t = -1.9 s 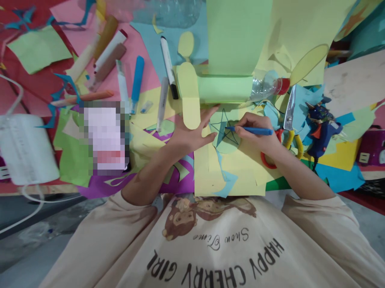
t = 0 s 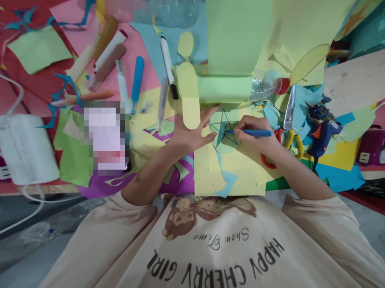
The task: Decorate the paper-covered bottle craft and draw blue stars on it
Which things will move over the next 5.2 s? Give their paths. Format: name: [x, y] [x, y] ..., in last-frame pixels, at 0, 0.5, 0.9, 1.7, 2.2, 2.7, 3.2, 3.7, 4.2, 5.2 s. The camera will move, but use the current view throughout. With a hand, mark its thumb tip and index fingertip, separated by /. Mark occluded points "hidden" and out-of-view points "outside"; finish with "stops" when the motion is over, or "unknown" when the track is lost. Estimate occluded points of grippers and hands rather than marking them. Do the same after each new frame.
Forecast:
blue marker pen: [251, 133] [253, 127] [251, 128] [256, 125] [252, 128] [252, 134] [255, 127] [254, 130] stops
right hand: [235, 132]/[241, 136] [237, 123]/[244, 128] [236, 127]/[242, 131] [238, 119]/[244, 125] [237, 126]/[242, 129] [235, 133]/[241, 138] [238, 122]/[245, 128] [237, 129]/[244, 134] stops

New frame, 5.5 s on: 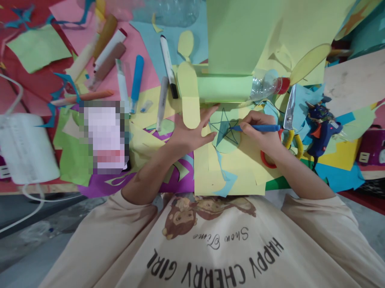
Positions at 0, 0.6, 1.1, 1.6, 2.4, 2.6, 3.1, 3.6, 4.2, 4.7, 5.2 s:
right hand: [240, 126]/[248, 132] [240, 126]/[248, 133] [240, 126]/[248, 133] [241, 127]/[248, 134] [241, 125]/[250, 132] [242, 127]/[250, 133] [242, 119]/[242, 124] [232, 128]/[239, 132] [233, 130]/[234, 134] [235, 131]/[237, 136] [236, 131]/[239, 136]

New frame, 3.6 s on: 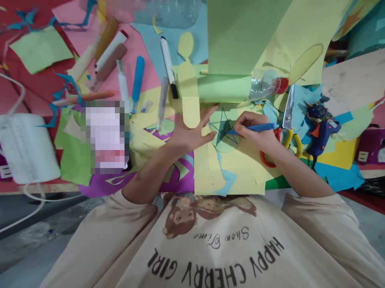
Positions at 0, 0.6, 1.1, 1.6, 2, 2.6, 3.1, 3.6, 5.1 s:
right hand: [231, 127]/[238, 132] [232, 129]/[234, 134] [234, 130]/[237, 135] [235, 131]/[239, 136] [234, 128]/[237, 133] [238, 129]/[238, 134] stops

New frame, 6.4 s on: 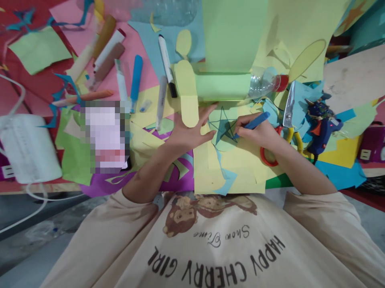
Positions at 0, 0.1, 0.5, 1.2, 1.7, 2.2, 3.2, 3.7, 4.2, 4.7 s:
right hand: [238, 131]/[243, 135] [239, 126]/[241, 132] [237, 125]/[238, 130] [238, 132]/[245, 135] [235, 124]/[239, 130] [237, 125]/[240, 131] [239, 129]/[246, 134] [238, 123]/[242, 130] stops

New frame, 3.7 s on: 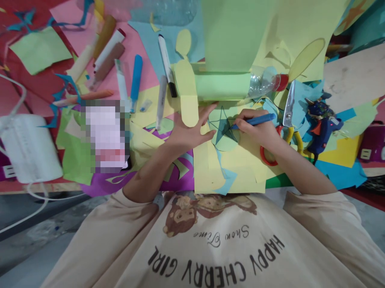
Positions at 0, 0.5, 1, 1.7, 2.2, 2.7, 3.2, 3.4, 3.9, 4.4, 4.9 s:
blue marker pen: [253, 122] [255, 119] [256, 120] [256, 120] [253, 123] [252, 124] [254, 123] [252, 125] [262, 113] [255, 116] [256, 117]
right hand: [238, 123]/[242, 130] [239, 121]/[245, 129] [239, 123]/[245, 130] [241, 126]/[245, 131] [240, 131]/[247, 134] [238, 132]/[248, 135] [239, 128]/[243, 134] [236, 129]/[240, 135] [239, 110]/[242, 119] [233, 115]/[235, 119] [235, 117]/[239, 123]

